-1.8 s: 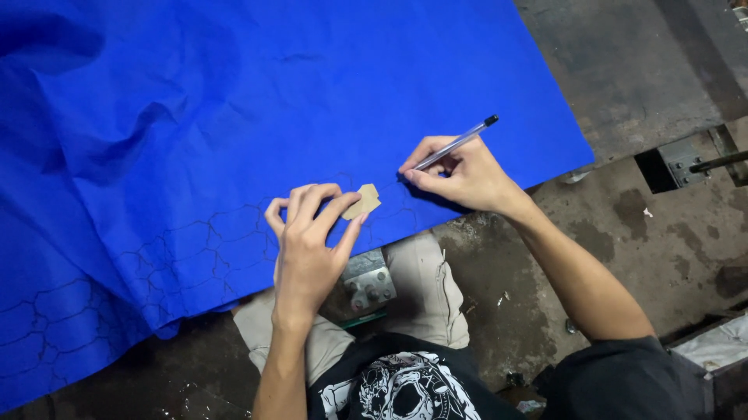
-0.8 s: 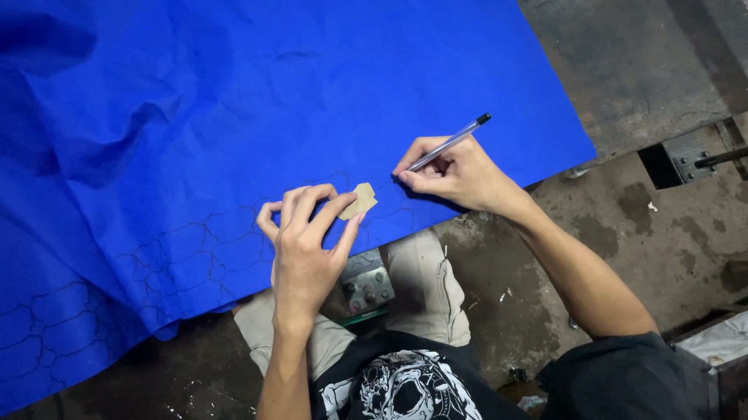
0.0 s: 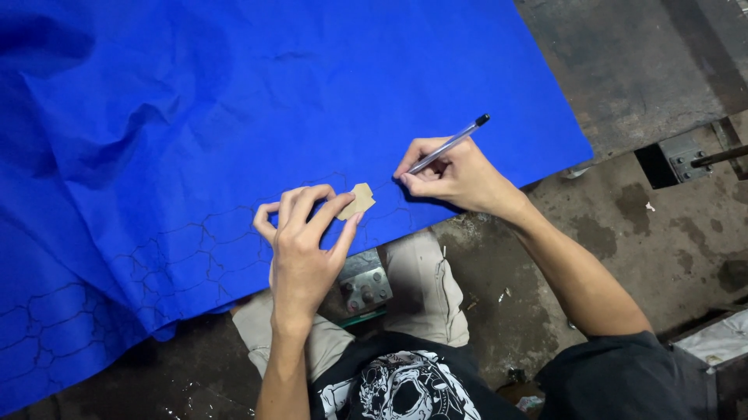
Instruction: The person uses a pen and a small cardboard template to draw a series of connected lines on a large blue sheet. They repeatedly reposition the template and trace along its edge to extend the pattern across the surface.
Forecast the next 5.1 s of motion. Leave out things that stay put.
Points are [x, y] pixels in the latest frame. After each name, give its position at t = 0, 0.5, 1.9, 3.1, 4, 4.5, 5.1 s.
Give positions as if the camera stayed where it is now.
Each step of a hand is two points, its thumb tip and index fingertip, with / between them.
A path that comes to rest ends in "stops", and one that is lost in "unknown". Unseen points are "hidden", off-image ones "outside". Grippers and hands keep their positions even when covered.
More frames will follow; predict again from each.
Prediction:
ballpoint pen with black end: [443, 148] [446, 153] [410, 160] [454, 160] [453, 165] [452, 162] [464, 148]
small cardboard template: [355, 202] [355, 203] [304, 207] [319, 205] [324, 204] [324, 206] [337, 200]
left hand: [359, 213]/[354, 202] [358, 216]/[353, 204] [301, 204]/[308, 190] [318, 202]/[319, 197] [325, 202]/[325, 195] [324, 204]/[324, 197] [337, 201]/[339, 189]
right hand: [401, 181]/[402, 178] [402, 185]/[404, 181] [353, 188]/[376, 195] [398, 173]/[423, 186] [401, 176]/[428, 189] [402, 175]/[430, 186] [404, 139]/[422, 161]

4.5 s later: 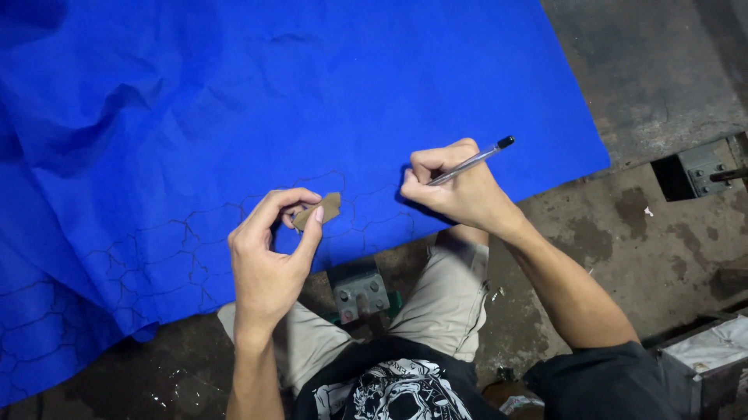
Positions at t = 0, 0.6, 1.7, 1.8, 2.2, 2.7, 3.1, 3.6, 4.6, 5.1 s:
ballpoint pen with black end: [460, 167] [475, 152] [451, 175] [450, 175] [445, 176] stops
small cardboard template: [318, 211] [332, 206] [362, 174] stops
left hand: [319, 208]/[319, 201] [333, 206]/[336, 194] [353, 185]/[353, 162] [354, 189]/[355, 160] [358, 192]/[357, 160] [354, 193]/[343, 137] [354, 194]/[337, 127] [355, 194]/[335, 128] [360, 187]/[340, 127] [361, 187]/[331, 124]
right hand: [405, 177]/[435, 192] [409, 138]/[427, 163] [389, 168]/[383, 157] [390, 165]/[380, 158] [384, 174]/[380, 161] [380, 178]/[380, 164] stops

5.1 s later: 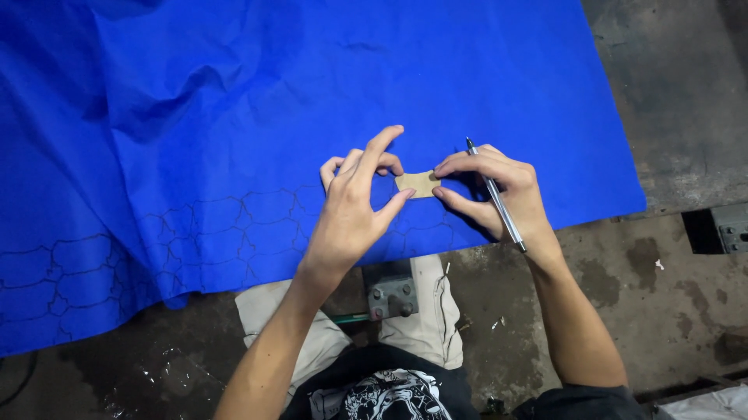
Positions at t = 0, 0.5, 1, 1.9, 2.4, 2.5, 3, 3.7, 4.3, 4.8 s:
left hand: [413, 194]/[401, 131] [414, 195]/[414, 151] [414, 192]/[420, 187] [415, 191]/[416, 163] [412, 194]/[397, 144] [414, 192]/[403, 147] [411, 182]/[415, 185] [415, 187]/[417, 187] [414, 185]/[416, 185] [401, 144]/[411, 141]
right hand: [433, 189]/[436, 176] [434, 188]/[438, 176] [442, 182]/[442, 172] [438, 184]/[440, 174] [435, 185]/[439, 174] [435, 185]/[439, 174] [435, 187]/[440, 173] [444, 175]/[445, 167] [440, 182]/[444, 170] [437, 182]/[441, 170]

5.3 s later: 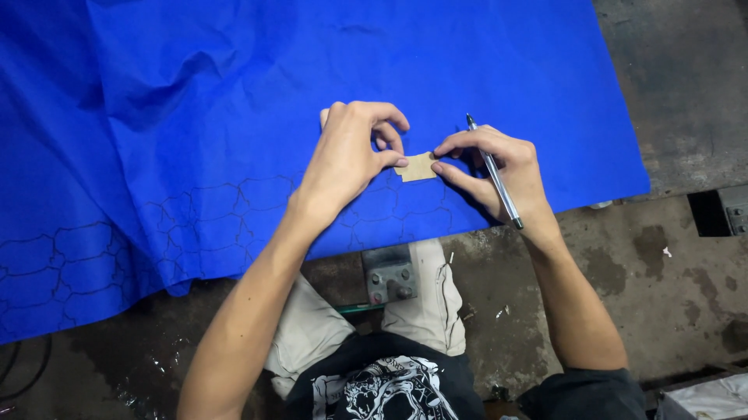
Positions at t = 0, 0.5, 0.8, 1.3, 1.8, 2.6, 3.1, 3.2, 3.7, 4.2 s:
ballpoint pen with black end: [494, 171] [495, 171] [495, 172] [496, 173] [527, 152] [502, 162] stops
small cardboard template: [416, 167] [416, 168] [417, 167] [421, 167] [427, 166] stops
left hand: [404, 163]/[413, 133] [396, 159]/[408, 124] [402, 165]/[415, 130] [419, 170]/[415, 165] [428, 174]/[436, 169] [427, 173]/[438, 168] [429, 174]/[439, 170] [430, 175]/[440, 169] stops
right hand: [435, 165]/[438, 153] [435, 166]/[438, 153] [435, 165]/[440, 152] [438, 166]/[442, 151] [488, 121]/[470, 152] [441, 155]/[464, 174] [443, 156]/[466, 177] [442, 155]/[464, 173] [446, 152]/[469, 174] [442, 157]/[463, 173]

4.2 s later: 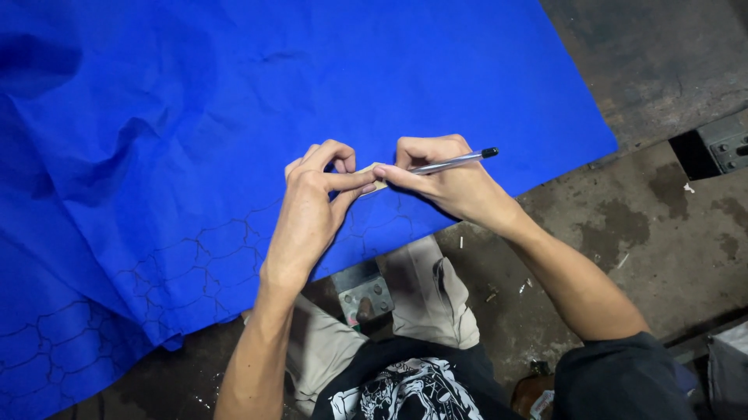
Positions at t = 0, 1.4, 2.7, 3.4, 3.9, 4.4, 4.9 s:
ballpoint pen with black end: [439, 166] [438, 142] [436, 149] [427, 124] [421, 132] [424, 128] [427, 126]
right hand: [378, 170]/[404, 181] [382, 156]/[411, 169] [382, 149]/[414, 166] [372, 139]/[397, 153] [368, 144]/[398, 157] [368, 143]/[404, 154] [367, 144]/[404, 156]

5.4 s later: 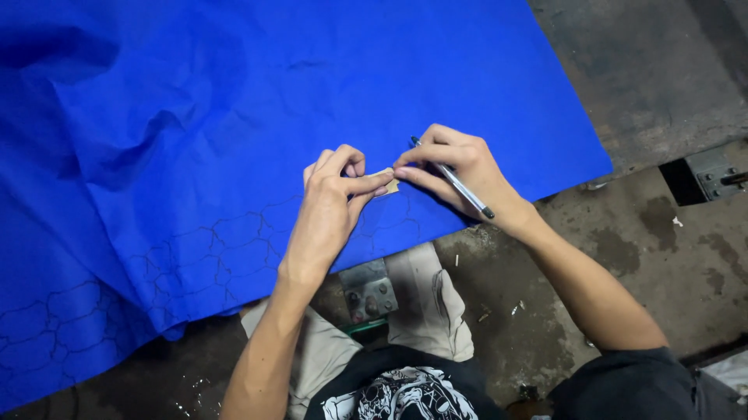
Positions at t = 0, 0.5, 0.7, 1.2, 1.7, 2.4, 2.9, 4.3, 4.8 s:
ballpoint pen with black end: [452, 178] [449, 182] [448, 181] [447, 183] [440, 163] [394, 158] [392, 164] [387, 160] [388, 157]
small cardboard template: [382, 183] [373, 185] [372, 185] [376, 185] [378, 185] [366, 186] hidden hidden hidden
left hand: [388, 193]/[395, 183] [384, 191]/[356, 184] [384, 192]/[354, 187] [378, 184]/[367, 172] [374, 186]/[358, 171] [374, 186]/[357, 175] [373, 189]/[360, 174] stops
right hand: [397, 170]/[397, 163] [395, 176]/[394, 172] [393, 179]/[393, 172] [390, 179]/[390, 174] [372, 177]/[378, 174] [349, 190]/[352, 188] stops

